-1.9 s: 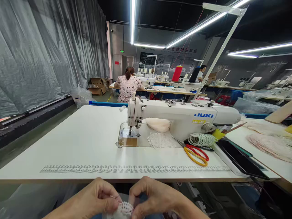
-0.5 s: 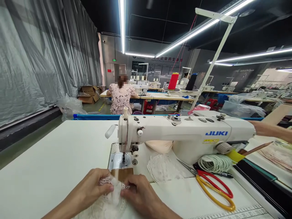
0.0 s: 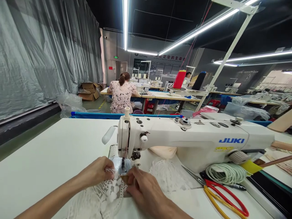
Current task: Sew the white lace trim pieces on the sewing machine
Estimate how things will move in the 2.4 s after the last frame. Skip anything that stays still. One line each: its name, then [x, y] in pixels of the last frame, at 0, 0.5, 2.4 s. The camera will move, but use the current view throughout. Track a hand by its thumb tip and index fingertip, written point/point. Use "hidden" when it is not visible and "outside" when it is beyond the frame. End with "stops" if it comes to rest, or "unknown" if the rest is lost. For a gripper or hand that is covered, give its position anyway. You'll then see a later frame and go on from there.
white lace piece with scalloped trim: [103, 196] [107, 179] [103, 166]
right hand: [133, 189]/[127, 181] [127, 181]/[125, 184] unknown

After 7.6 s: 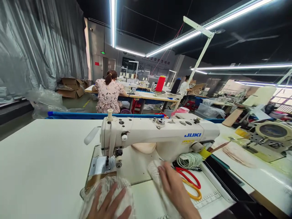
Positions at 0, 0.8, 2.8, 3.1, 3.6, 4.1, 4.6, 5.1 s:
white lace piece with scalloped trim: hidden [92, 213] [100, 217] [95, 218] [101, 211] outside outside [104, 192]
sheer white fabric piece: [158, 176] [100, 216] outside outside [102, 214] outside outside [104, 199]
right hand: [159, 167]/[160, 174] [120, 183]/[117, 181] [107, 196]/[107, 197] [112, 194]/[111, 197] [115, 193]/[113, 190] [105, 194]/[106, 199] [101, 218]/[108, 215] [114, 177]/[111, 177]

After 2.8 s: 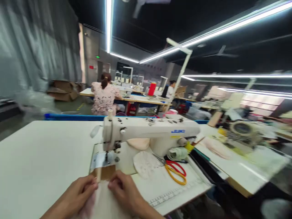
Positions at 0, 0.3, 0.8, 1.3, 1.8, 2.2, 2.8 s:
white lace piece with scalloped trim: [103, 201] [98, 202] [103, 197] [100, 201] [103, 202] [106, 181] [104, 176]
sheer white fabric piece: [105, 203] [100, 204] [104, 199] [101, 203] [105, 206] [106, 187] [104, 180]
left hand: [99, 185]/[92, 196] [95, 187]/[91, 195] [95, 189]/[97, 183] [95, 192]/[98, 185] [103, 196]/[98, 197] [101, 173]/[102, 173] [96, 175]/[105, 174]
right hand: [108, 184]/[108, 186] [112, 182]/[111, 185] [115, 183]/[112, 181] [106, 182]/[107, 186] [107, 193]/[112, 192] [114, 168]/[111, 169] [104, 183]/[109, 175]

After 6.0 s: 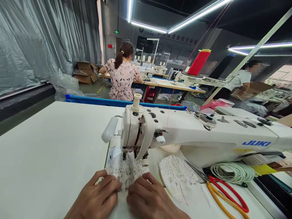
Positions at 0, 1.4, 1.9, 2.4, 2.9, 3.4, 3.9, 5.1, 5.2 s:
white lace piece with scalloped trim: [125, 173] [125, 172] [125, 172] [122, 168] [119, 154] [121, 159] [119, 153] [98, 203] [94, 205]
sheer white fabric piece: [125, 178] [125, 176] [125, 175] [122, 170] [119, 154] [120, 159] [118, 153] [93, 204] [88, 206]
left hand: [116, 190]/[115, 201] [119, 192]/[124, 196] [119, 195]/[125, 192] [121, 184]/[127, 178] [123, 165]/[126, 163] [120, 173]/[125, 170] [125, 176]/[126, 164] [106, 198]/[119, 195] [110, 187]/[127, 180]
right hand: [133, 193]/[134, 205] [132, 192]/[133, 204] [133, 193]/[135, 205] [123, 207]/[129, 175] [123, 190]/[128, 156] [134, 170]/[129, 171] [133, 186]/[130, 163] [125, 204]/[120, 200] [128, 200]/[120, 199]

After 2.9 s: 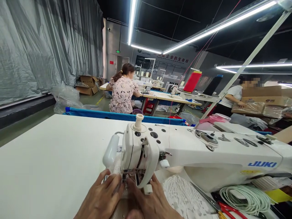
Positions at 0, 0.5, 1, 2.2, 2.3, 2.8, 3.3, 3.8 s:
white lace piece with scalloped trim: [118, 176] [120, 182] [118, 175] outside outside outside outside [104, 207]
sheer white fabric piece: [118, 176] [118, 182] [117, 175] outside outside outside outside [98, 213]
left hand: [122, 192]/[125, 187] [119, 202]/[124, 197] [125, 206]/[125, 189] outside outside/[127, 214] [103, 198]/[110, 187] [104, 198]/[112, 189] [100, 187]/[116, 174]
right hand: outside/[127, 179] [134, 197]/[129, 198] outside/[130, 188] outside outside outside outside outside

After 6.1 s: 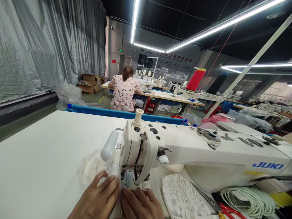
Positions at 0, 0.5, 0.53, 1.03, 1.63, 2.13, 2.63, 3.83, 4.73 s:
white lace piece with scalloped trim: [100, 170] [99, 166] [98, 167] outside hidden hidden hidden hidden hidden
sheer white fabric piece: [95, 168] [95, 160] [95, 161] outside hidden hidden hidden hidden hidden
left hand: [118, 194]/[124, 187] [108, 180]/[118, 171] [105, 179]/[114, 169] outside unknown
right hand: outside/[123, 194] outside/[124, 194] [120, 218]/[124, 194] outside unknown

